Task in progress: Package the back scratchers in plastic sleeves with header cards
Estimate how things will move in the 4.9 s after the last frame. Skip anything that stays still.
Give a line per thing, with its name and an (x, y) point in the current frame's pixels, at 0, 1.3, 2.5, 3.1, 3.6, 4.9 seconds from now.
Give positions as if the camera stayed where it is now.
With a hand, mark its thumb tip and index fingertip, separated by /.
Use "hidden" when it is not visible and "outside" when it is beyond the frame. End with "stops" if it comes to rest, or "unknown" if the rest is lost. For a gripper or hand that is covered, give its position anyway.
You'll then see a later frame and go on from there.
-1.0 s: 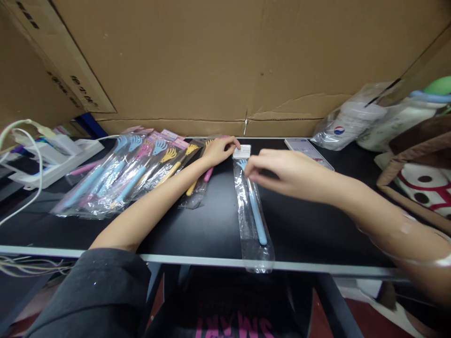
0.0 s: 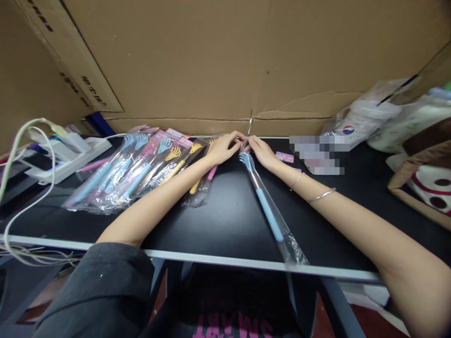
blue back scratcher in plastic sleeve with header card: (263, 198) (247, 192) stops
right hand: (245, 137)/(243, 145) (251, 144)/(248, 141) stops

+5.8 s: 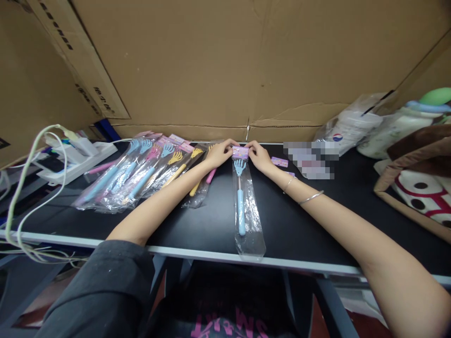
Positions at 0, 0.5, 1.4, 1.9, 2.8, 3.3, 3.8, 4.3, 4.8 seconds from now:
left hand: (230, 151)/(237, 147) (231, 151)/(237, 148) (231, 152)/(238, 149) (230, 151)/(238, 149) (235, 150)/(237, 149) (233, 151)/(236, 145) (233, 149)/(236, 145) (235, 161)/(238, 159) (240, 191)/(255, 195)

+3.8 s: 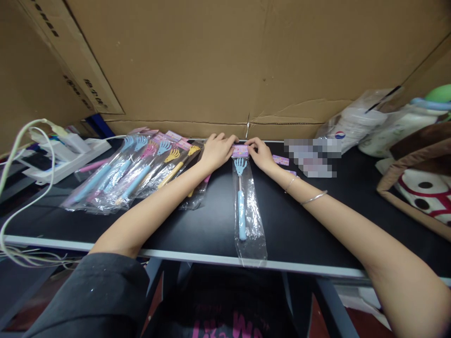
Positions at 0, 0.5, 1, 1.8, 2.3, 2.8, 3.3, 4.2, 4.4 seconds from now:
blue back scratcher in plastic sleeve with header card: (244, 198) (244, 198) (247, 200) (191, 181) (133, 173) (137, 169) stops
yellow back scratcher in plastic sleeve: (192, 192) (192, 192) (192, 192) (192, 192) (192, 192) (192, 192) (199, 173) (199, 172) (213, 176)
left hand: (233, 147)/(236, 143) (234, 159)/(237, 157) (240, 190)/(255, 194) (193, 166)/(203, 169) (132, 155)/(147, 159) (198, 153)/(200, 152) (216, 156)/(203, 151) (204, 155)/(199, 144) (220, 153)/(218, 141)

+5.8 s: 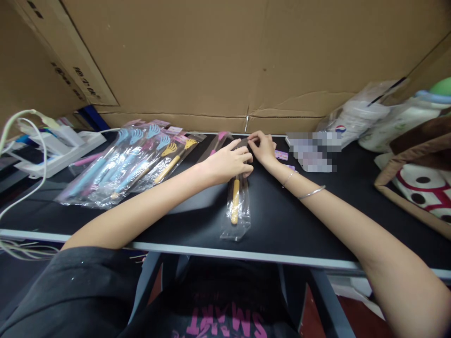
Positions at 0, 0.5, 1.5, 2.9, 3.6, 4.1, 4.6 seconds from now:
yellow back scratcher in plastic sleeve: (237, 188) (244, 187) (250, 190) (247, 193) stops
left hand: (237, 168)/(243, 174) (247, 171)/(246, 175) (245, 173)/(248, 175) (236, 141)/(240, 142) (237, 134)/(240, 137) (242, 136)/(241, 141) (240, 140)/(240, 145)
right hand: (250, 141)/(247, 141) (256, 137)/(251, 133) (255, 139)/(254, 137) (254, 141)/(249, 139) (241, 139)/(243, 140) (246, 135)/(245, 142) (241, 142)/(241, 148)

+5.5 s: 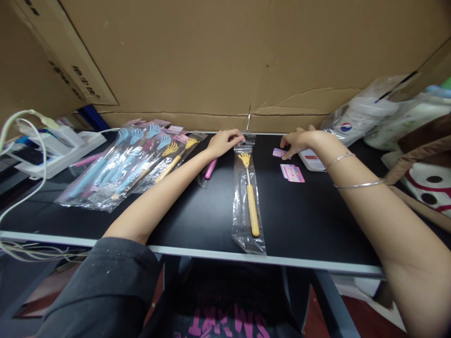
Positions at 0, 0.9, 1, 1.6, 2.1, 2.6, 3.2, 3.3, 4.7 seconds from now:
pink header card with white back: (280, 153) (257, 126) (256, 127) (260, 128) (254, 135) (251, 134) (257, 129) (260, 128) (251, 134)
left hand: (243, 138)/(243, 143) (242, 136)/(242, 141) (241, 135)/(241, 140) (241, 138)/(240, 138) (240, 139)/(240, 139) (241, 138)/(239, 139) (240, 137)/(238, 138) (240, 136)/(238, 138) (239, 133)/(242, 132)
right hand: (270, 148)/(280, 145) (251, 123)/(253, 131) (251, 124)/(251, 132) (256, 130)/(259, 137) (259, 132)/(250, 131) (251, 135)/(250, 123) (255, 133)/(258, 131) (257, 131)/(260, 129) (247, 136)/(248, 136)

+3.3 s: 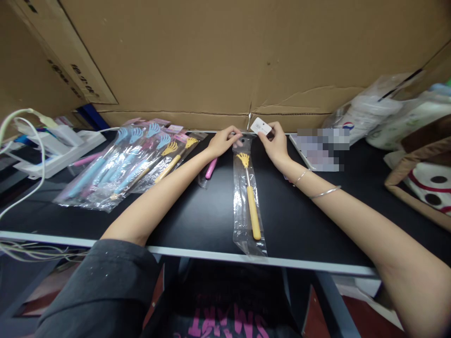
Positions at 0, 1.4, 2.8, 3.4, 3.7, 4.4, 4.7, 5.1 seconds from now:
pink header card with white back: (261, 127) (251, 133) (250, 133) (248, 135) (245, 138) stops
right hand: (257, 131)/(261, 129) (247, 135)/(249, 136) (249, 134)/(246, 137) (247, 138)/(248, 137) (245, 142)/(250, 141) (246, 138)/(250, 142) (246, 140)/(251, 142) (244, 143)/(249, 142)

